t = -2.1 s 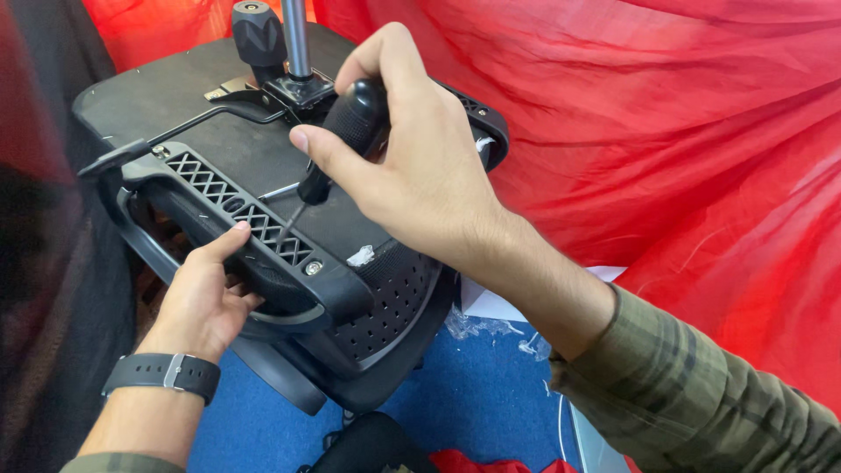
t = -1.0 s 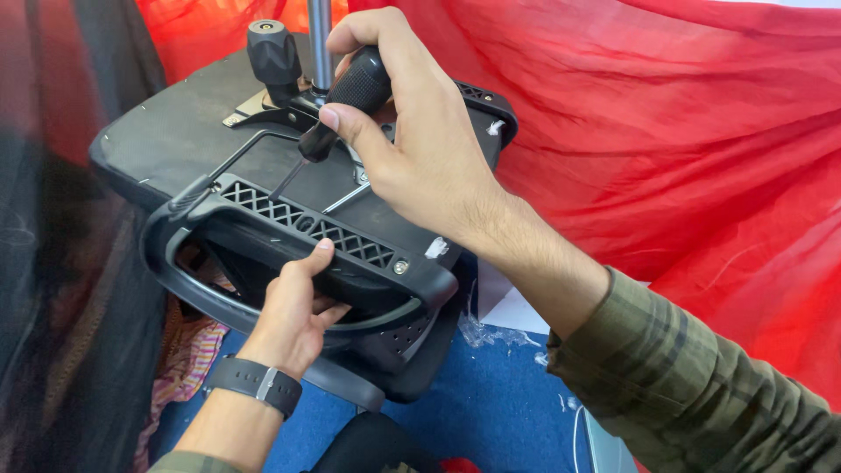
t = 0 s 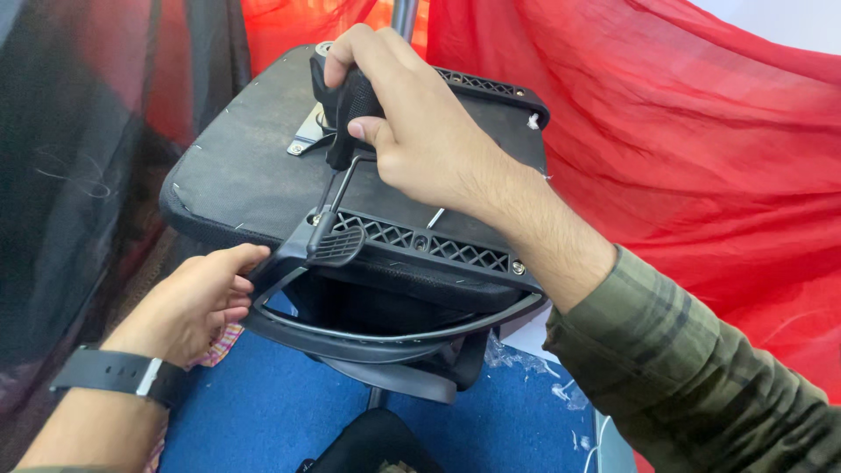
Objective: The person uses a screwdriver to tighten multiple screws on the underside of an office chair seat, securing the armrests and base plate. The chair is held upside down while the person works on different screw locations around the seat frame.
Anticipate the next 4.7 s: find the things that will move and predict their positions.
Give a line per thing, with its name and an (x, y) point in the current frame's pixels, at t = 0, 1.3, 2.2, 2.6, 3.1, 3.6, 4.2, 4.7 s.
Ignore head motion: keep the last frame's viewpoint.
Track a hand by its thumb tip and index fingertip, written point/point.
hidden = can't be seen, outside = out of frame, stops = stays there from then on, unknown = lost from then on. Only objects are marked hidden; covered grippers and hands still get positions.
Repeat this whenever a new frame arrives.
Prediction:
black-handled screwdriver: (344, 142) (325, 131) (324, 133) (311, 136) (306, 137) (307, 131) (321, 143) (326, 140)
left hand: (266, 252)/(254, 279) (303, 217)/(298, 237) (301, 217)/(298, 238) (303, 220)/(297, 237) (305, 220)/(299, 241) (308, 224)/(300, 249) (316, 227)/(267, 255) (314, 229)/(259, 258)
right hand: (355, 128)/(340, 82) (344, 121)/(321, 83) (340, 122)/(320, 81) (308, 129)/(285, 78) (270, 91)/(271, 44) (264, 79)/(267, 31) (282, 84)/(345, 75) (305, 70)/(355, 74)

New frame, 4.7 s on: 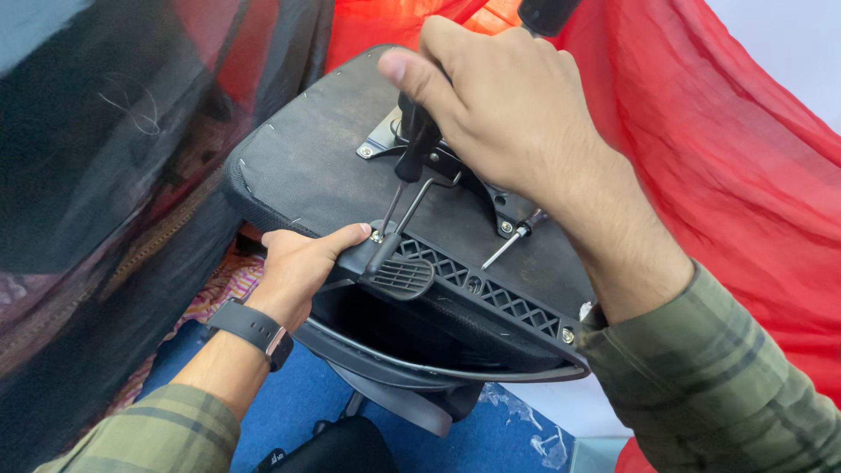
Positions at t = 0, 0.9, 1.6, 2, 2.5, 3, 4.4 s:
left hand: (364, 226)/(300, 239) (367, 225)/(300, 242) (368, 229)/(308, 241) (366, 228)/(301, 238) (373, 229)/(292, 245) (376, 231)/(289, 248) (375, 231)/(285, 253)
right hand: (418, 80)/(460, 93) (413, 82)/(458, 97) (387, 67)/(395, 46) (417, 72)/(416, 46) (418, 58)/(433, 58) (408, 75)/(414, 50) (404, 72)/(409, 64)

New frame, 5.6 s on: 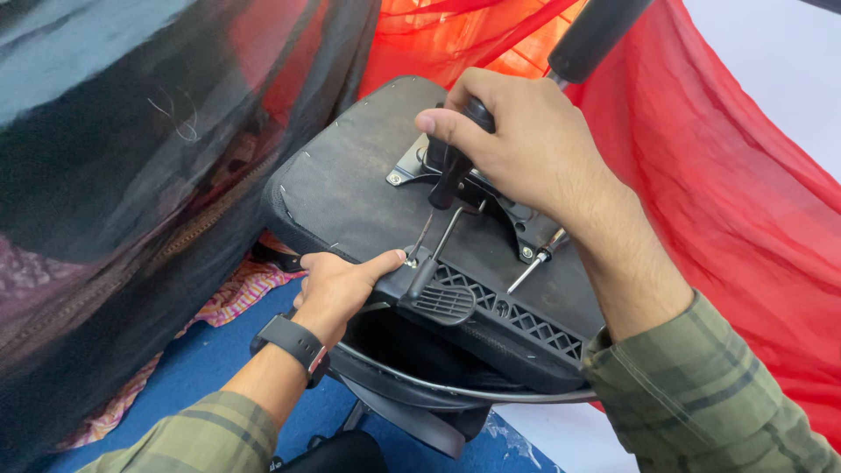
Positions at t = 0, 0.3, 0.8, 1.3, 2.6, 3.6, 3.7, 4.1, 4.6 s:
right hand: (441, 131)/(468, 132) (454, 117)/(452, 96) (455, 133)/(467, 116) (459, 128)/(472, 107) (460, 120)/(473, 97) (455, 121)/(468, 97) (440, 118)/(456, 103) (454, 115)/(459, 93) (451, 124)/(463, 87)

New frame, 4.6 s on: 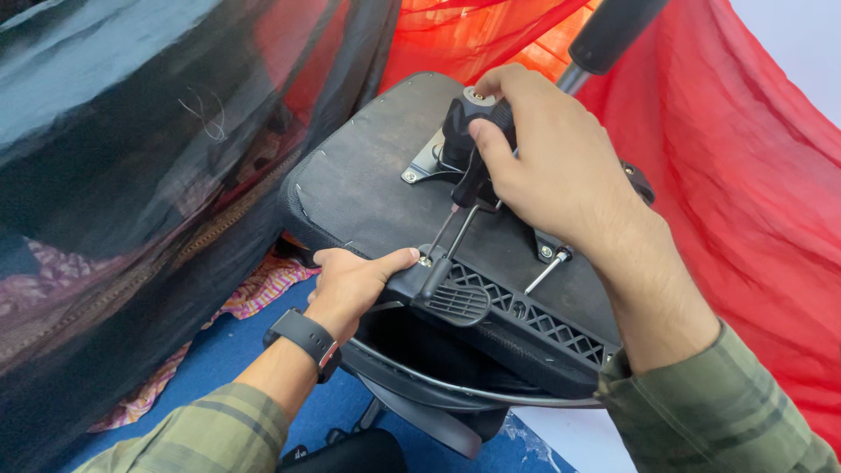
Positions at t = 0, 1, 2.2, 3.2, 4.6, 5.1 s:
black-handled screwdriver: (470, 181) (465, 184) (468, 206) (472, 199) (456, 189) (461, 189)
black office chair with armrests: (473, 221) (464, 224) (443, 214) (448, 227) (443, 224) (456, 221)
left hand: (416, 254)/(329, 265) (418, 257)/(332, 267) (401, 245)/(321, 254) (406, 254)/(326, 260) (403, 250)/(345, 254) (408, 252)/(334, 260)
right hand: (466, 118)/(478, 80) (449, 136)/(475, 103) (472, 139)/(500, 129) (475, 139)/(497, 122) (443, 157)/(471, 124) (447, 135)/(470, 123)

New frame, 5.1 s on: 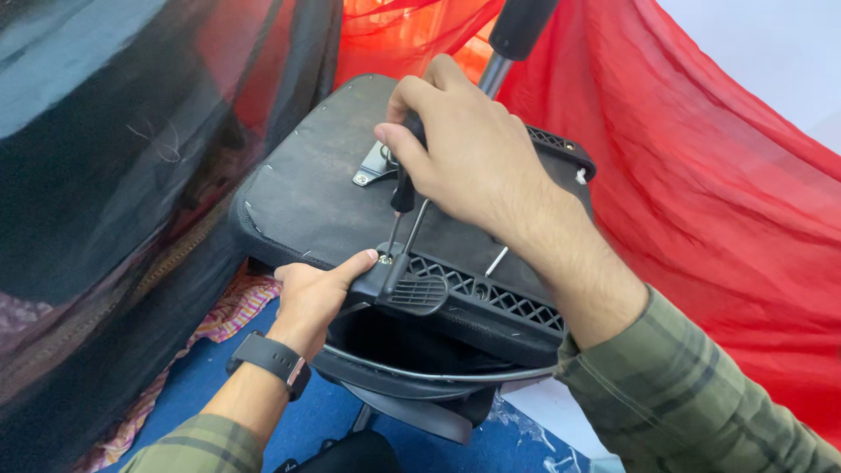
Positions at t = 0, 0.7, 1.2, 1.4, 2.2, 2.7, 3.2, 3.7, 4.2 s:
black-handled screwdriver: (405, 184) (407, 181) (411, 178) (404, 188) (408, 183) (406, 190) (412, 191) (417, 204) (416, 208)
left hand: (373, 255)/(303, 272) (372, 252)/(303, 271) (372, 252)/(300, 274) (373, 253)/(304, 271) (379, 255)/(294, 278) (381, 255)/(295, 280) (384, 256)/(277, 278) (388, 259)/(289, 279) (375, 262)/(297, 285)
right hand: (382, 133)/(405, 120) (397, 151)/(414, 126) (385, 144)/(410, 100) (406, 193)/(394, 154) (395, 167)/(401, 127) (394, 158)/(420, 127) (412, 161)/(432, 135) (409, 190)/(386, 171) (406, 163)/(403, 161)

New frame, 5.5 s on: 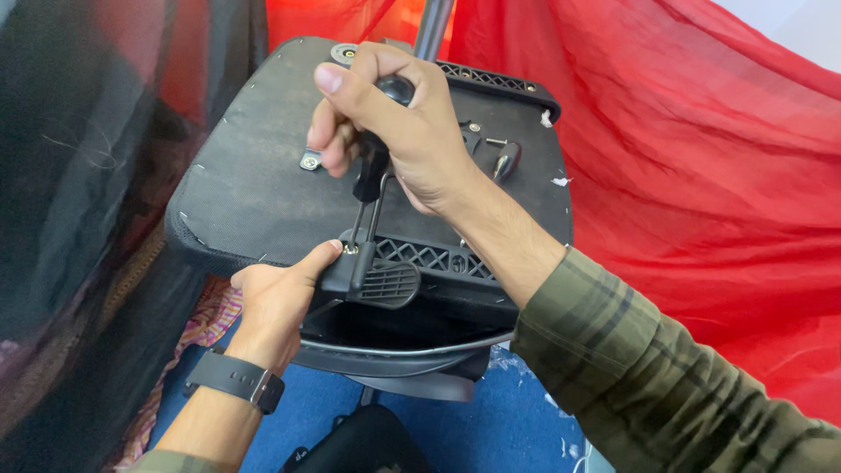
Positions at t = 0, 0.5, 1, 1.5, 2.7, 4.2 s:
black-handled screwdriver: (372, 171) (378, 183) (384, 177) (513, 152) hidden hidden
black office chair with armrests: (374, 197) (379, 197) (382, 197) (391, 189) (379, 197) (383, 185)
left hand: (336, 245)/(291, 270) (341, 245)/(275, 276) (342, 241)/(287, 270) (340, 247)/(241, 279) (358, 298)/(349, 225) (350, 244)/(321, 195)
right hand: (336, 76)/(353, 114) (365, 54)/(379, 109) (366, 61)/(382, 108) (538, 88)/(542, 86) (483, 261)/(512, 261) (368, 249)/(383, 243)

